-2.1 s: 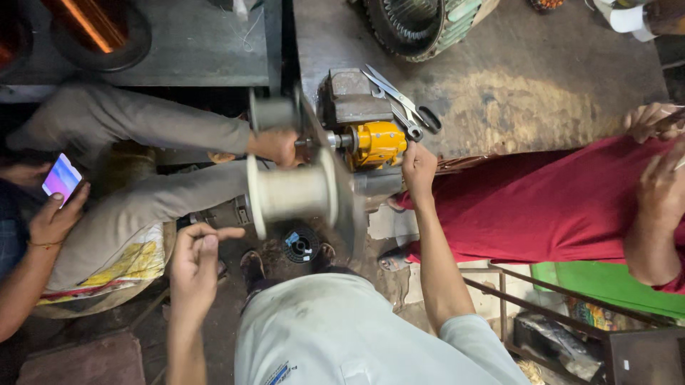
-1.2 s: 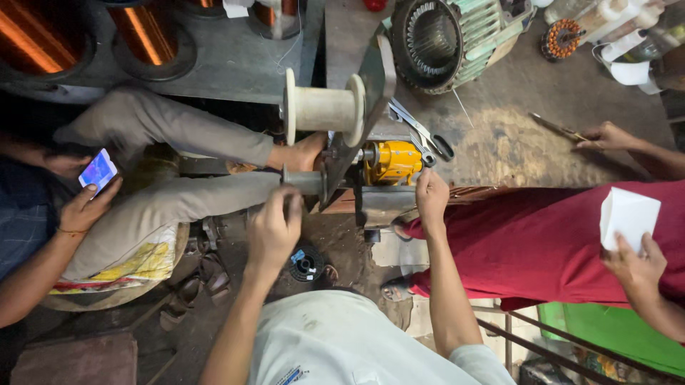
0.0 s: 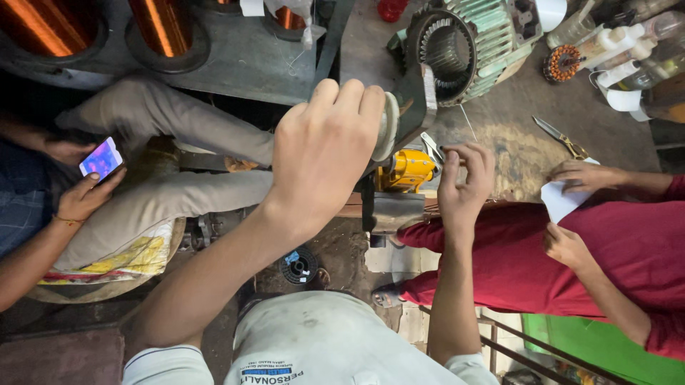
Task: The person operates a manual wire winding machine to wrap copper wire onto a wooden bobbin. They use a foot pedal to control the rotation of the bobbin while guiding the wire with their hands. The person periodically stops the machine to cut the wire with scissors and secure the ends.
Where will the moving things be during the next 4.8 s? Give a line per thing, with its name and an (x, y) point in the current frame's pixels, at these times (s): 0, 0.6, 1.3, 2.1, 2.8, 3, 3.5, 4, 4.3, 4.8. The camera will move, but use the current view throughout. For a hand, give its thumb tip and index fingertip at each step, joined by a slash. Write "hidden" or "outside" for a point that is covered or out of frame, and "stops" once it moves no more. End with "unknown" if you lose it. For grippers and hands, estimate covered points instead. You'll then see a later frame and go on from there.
metal winding arm with two bobbins: (391, 134) (383, 127) (383, 118) (383, 135) (341, 132) (341, 141) (338, 156) (341, 153) (340, 161) (338, 146)
yellow winder crank handle: (433, 171) (433, 171) (433, 171) (420, 178) (413, 181) (415, 185) (417, 190) (435, 187) (439, 167) (420, 141)
left hand: (364, 114)/(364, 110) (390, 113)/(385, 102) (370, 132)/(387, 105) (344, 202)/(349, 183) (308, 254)/(312, 256) (310, 267)/(313, 270) (310, 288)/(313, 289) stops
right hand: (452, 154)/(449, 150) (413, 113)/(415, 105) (400, 101)/(408, 96) (397, 141)/(400, 127) (413, 201)/(421, 198) (417, 207)/(426, 207) (424, 211)/(428, 211) (456, 182)/(463, 196) (463, 142)/(467, 156) (421, 141)/(421, 140)

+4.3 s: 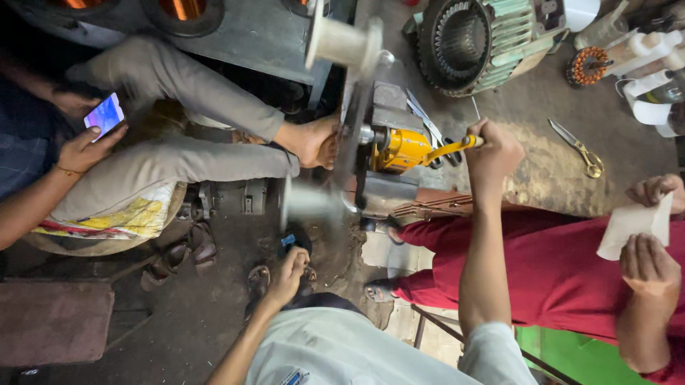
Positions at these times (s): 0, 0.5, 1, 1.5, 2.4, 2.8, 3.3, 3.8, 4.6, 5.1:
metal winding arm with two bobbins: (350, 130) (350, 123) (352, 115) (353, 122) (354, 130) (351, 116) (352, 125) (355, 115) (355, 114) (351, 132)
yellow winder crank handle: (449, 148) (434, 127) (425, 168) (452, 126) (449, 157) (427, 142) (450, 159) (425, 153) (431, 144) (452, 136)
left hand: (302, 255)/(306, 258) (302, 258)/(306, 263) (301, 263)/(306, 266) (301, 262)/(305, 265) (299, 270)/(304, 271) (297, 270)/(302, 274) (298, 273)/(301, 277) (297, 276)/(301, 280) stops
right hand: (477, 122)/(480, 137) (434, 126)/(435, 125) (433, 180)/(437, 188) (471, 103)/(471, 108) (479, 134)/(480, 149) (424, 136)/(428, 136) (473, 143)/(476, 156) (429, 158)/(430, 162) (425, 158)/(427, 158) (473, 113)/(472, 120)

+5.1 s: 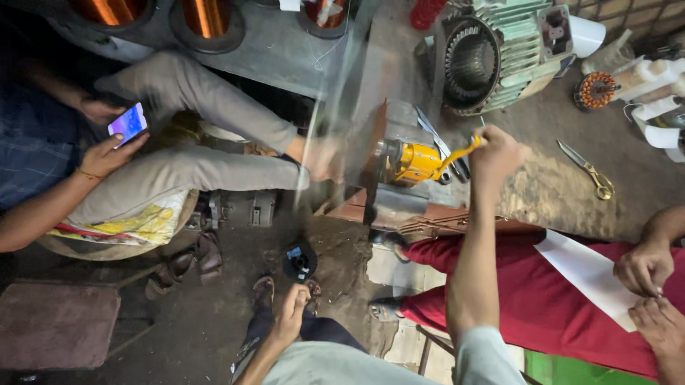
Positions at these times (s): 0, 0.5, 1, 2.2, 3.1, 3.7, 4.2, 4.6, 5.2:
metal winding arm with two bobbins: (359, 148) (360, 134) (358, 140) (355, 136) (355, 143) (360, 130) (354, 140) (358, 128) (356, 135)
yellow winder crank handle: (457, 154) (434, 190) (439, 154) (437, 188) (450, 184) (428, 181) (446, 140) (434, 185) (433, 164)
right hand: (478, 133)/(477, 139) (447, 202)/(446, 208) (441, 148)/(444, 142) (456, 197)/(454, 205) (476, 182)/(472, 186) (433, 199)/(433, 195) (454, 131)/(458, 130) (445, 202)/(443, 201) (429, 160)/(438, 161)

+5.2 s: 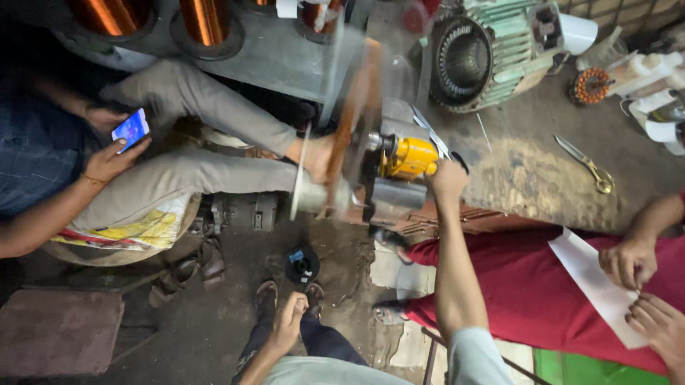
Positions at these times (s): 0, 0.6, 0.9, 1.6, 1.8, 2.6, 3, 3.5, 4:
yellow winder crank handle: (431, 168) (454, 154) (433, 176) (436, 150) (426, 176) (429, 162) (450, 183) (430, 166) (455, 172)
left hand: (300, 302)/(304, 305) (303, 297)/(306, 299) (303, 300)/(307, 304) (302, 293)/(306, 297) (302, 291)/(308, 295) (308, 286)/(313, 291) (309, 287)/(314, 293) (305, 287)/(310, 292) (305, 289)/(309, 293)
right hand: (427, 165)/(436, 165) (471, 136)/(469, 136) (435, 183)/(435, 184) (443, 147)/(443, 145) (429, 187)/(430, 190) (430, 169)/(435, 170) (471, 177)/(472, 184) (428, 172)/(432, 170) (475, 155)/(479, 157)

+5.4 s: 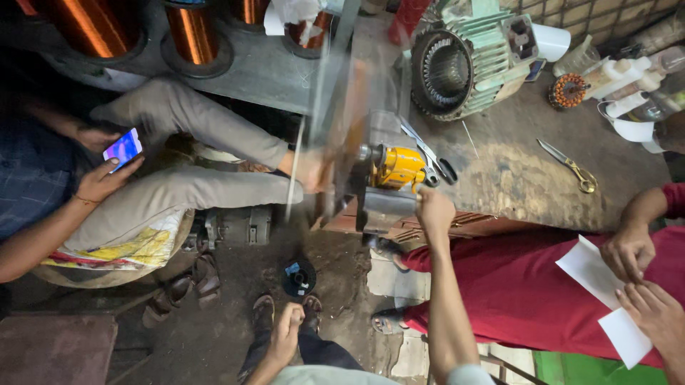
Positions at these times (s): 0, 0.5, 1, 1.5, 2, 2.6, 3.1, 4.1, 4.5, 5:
metal winding arm with two bobbins: (345, 150) (342, 164) (344, 150) (343, 164) (345, 152) (343, 161) (339, 154) stops
yellow winder crank handle: (416, 186) (439, 170) (415, 193) (437, 165) (418, 193) (431, 156) (416, 200) (415, 193) (438, 176) (417, 178)
right hand: (420, 199)/(419, 196) (457, 151)/(460, 149) (421, 206)/(423, 208) (458, 148)/(453, 144) (423, 209)/(424, 211) (439, 144)/(441, 145) (429, 211)/(429, 218) (424, 210)/(423, 210) (468, 151)/(463, 166) (415, 177)/(421, 177)

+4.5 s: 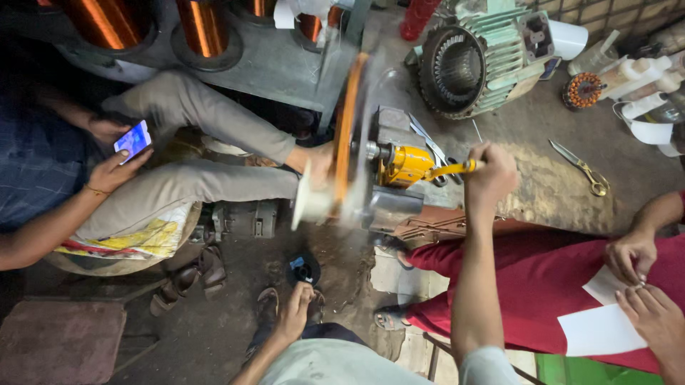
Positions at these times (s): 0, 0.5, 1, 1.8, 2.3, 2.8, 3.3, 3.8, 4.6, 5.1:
yellow winder crank handle: (451, 169) (428, 172) (448, 197) (434, 182) (452, 191) (450, 156) (428, 193) (450, 192) (448, 153) (437, 157)
left hand: (306, 290)/(311, 293) (307, 288)/(311, 292) (311, 289)/(315, 292) (312, 287)/(318, 288) (312, 289)/(317, 292) (318, 263)/(323, 267) (319, 263)/(324, 267) (312, 281)/(316, 285) stops
right hand: (482, 144)/(476, 159) (426, 170)/(432, 171) (472, 190)/(470, 205) (434, 189)/(435, 188) (481, 184)/(481, 199) (464, 142)/(466, 138) (432, 208)/(432, 205) (472, 190)/(478, 212) (464, 128)/(472, 138) (446, 148)/(451, 139)

